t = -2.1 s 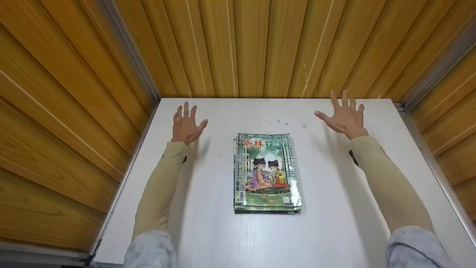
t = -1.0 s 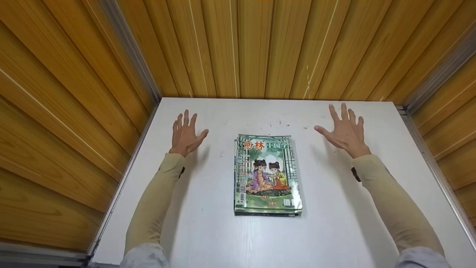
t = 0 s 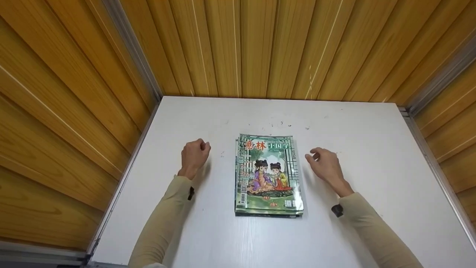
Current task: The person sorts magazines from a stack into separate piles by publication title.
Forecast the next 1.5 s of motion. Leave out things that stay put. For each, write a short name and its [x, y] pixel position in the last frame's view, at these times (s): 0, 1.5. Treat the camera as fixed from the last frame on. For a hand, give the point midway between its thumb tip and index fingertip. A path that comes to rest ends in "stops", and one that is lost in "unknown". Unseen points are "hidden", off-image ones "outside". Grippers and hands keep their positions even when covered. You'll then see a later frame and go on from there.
left hand: [209, 150] [249, 192]
right hand: [313, 156] [299, 197]

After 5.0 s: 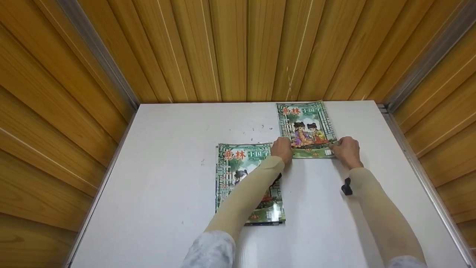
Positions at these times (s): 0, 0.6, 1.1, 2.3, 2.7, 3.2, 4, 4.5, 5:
green magazine with two cartoon girls: [249, 182] [249, 182] [249, 182] [250, 181] [251, 181] [254, 180] [261, 179] [272, 170] [287, 158]
left hand: [293, 151] [291, 156] [263, 166] [229, 203] [229, 204] [233, 205] [241, 199] [251, 190] [268, 178]
right hand: [337, 150] [340, 152] [327, 162] [282, 212] [283, 216] [284, 215] [291, 213] [300, 203] [315, 191]

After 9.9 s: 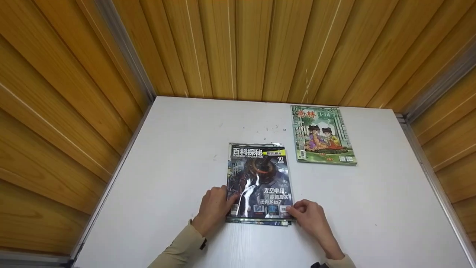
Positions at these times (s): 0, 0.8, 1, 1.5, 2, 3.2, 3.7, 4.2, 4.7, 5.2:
dark science magazine: [259, 181] [259, 182] [260, 182] [261, 182] [266, 181] [264, 132] [262, 121] stops
left hand: [236, 199] [237, 210] [236, 211] [241, 216] [245, 215] [243, 157] [242, 141] [242, 142] [245, 145] [244, 146]
right hand: [295, 210] [292, 215] [292, 216] [295, 217] [297, 214] [292, 157] [288, 142] [287, 144] [290, 146] [291, 147]

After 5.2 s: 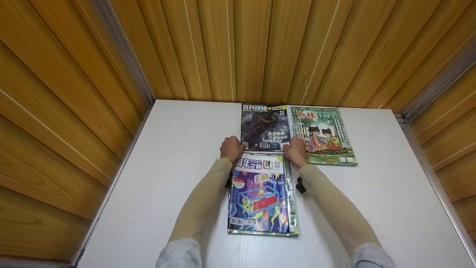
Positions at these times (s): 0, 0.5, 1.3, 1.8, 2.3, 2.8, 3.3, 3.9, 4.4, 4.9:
purple illustrated magazine: [258, 192] [258, 192] [258, 192] [258, 192] [262, 199] [261, 198] [264, 198] [268, 199] [267, 195] [247, 183]
left hand: [246, 149] [245, 149] [240, 185] [238, 217] [241, 229] [246, 227] [251, 224] [255, 229] [252, 221] [237, 210]
right hand: [292, 148] [290, 148] [297, 177] [296, 210] [295, 222] [295, 225] [297, 224] [301, 226] [298, 221] [280, 207]

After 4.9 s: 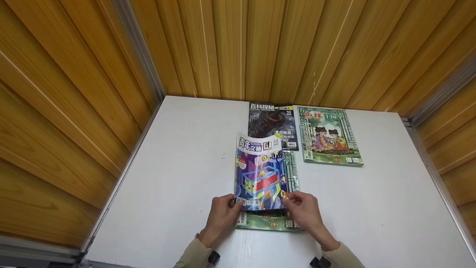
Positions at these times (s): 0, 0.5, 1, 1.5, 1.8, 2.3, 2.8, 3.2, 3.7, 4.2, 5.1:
purple illustrated magazine: [260, 173] [241, 156] [225, 136] [218, 127] stops
green magazine with two cartoon girls: [271, 214] [271, 214] [271, 214] [271, 214] [271, 214] [271, 214] [271, 214] [271, 214] [271, 214] [271, 214] [276, 189]
left hand: [245, 205] [228, 188] [212, 166] [207, 152] [203, 149] [204, 145] [200, 144] [202, 147] [219, 169] [236, 206] [245, 224]
right hand: [287, 203] [266, 182] [247, 160] [239, 147] [238, 144] [240, 143] [238, 144] [248, 153] [273, 176] [294, 207] [300, 224]

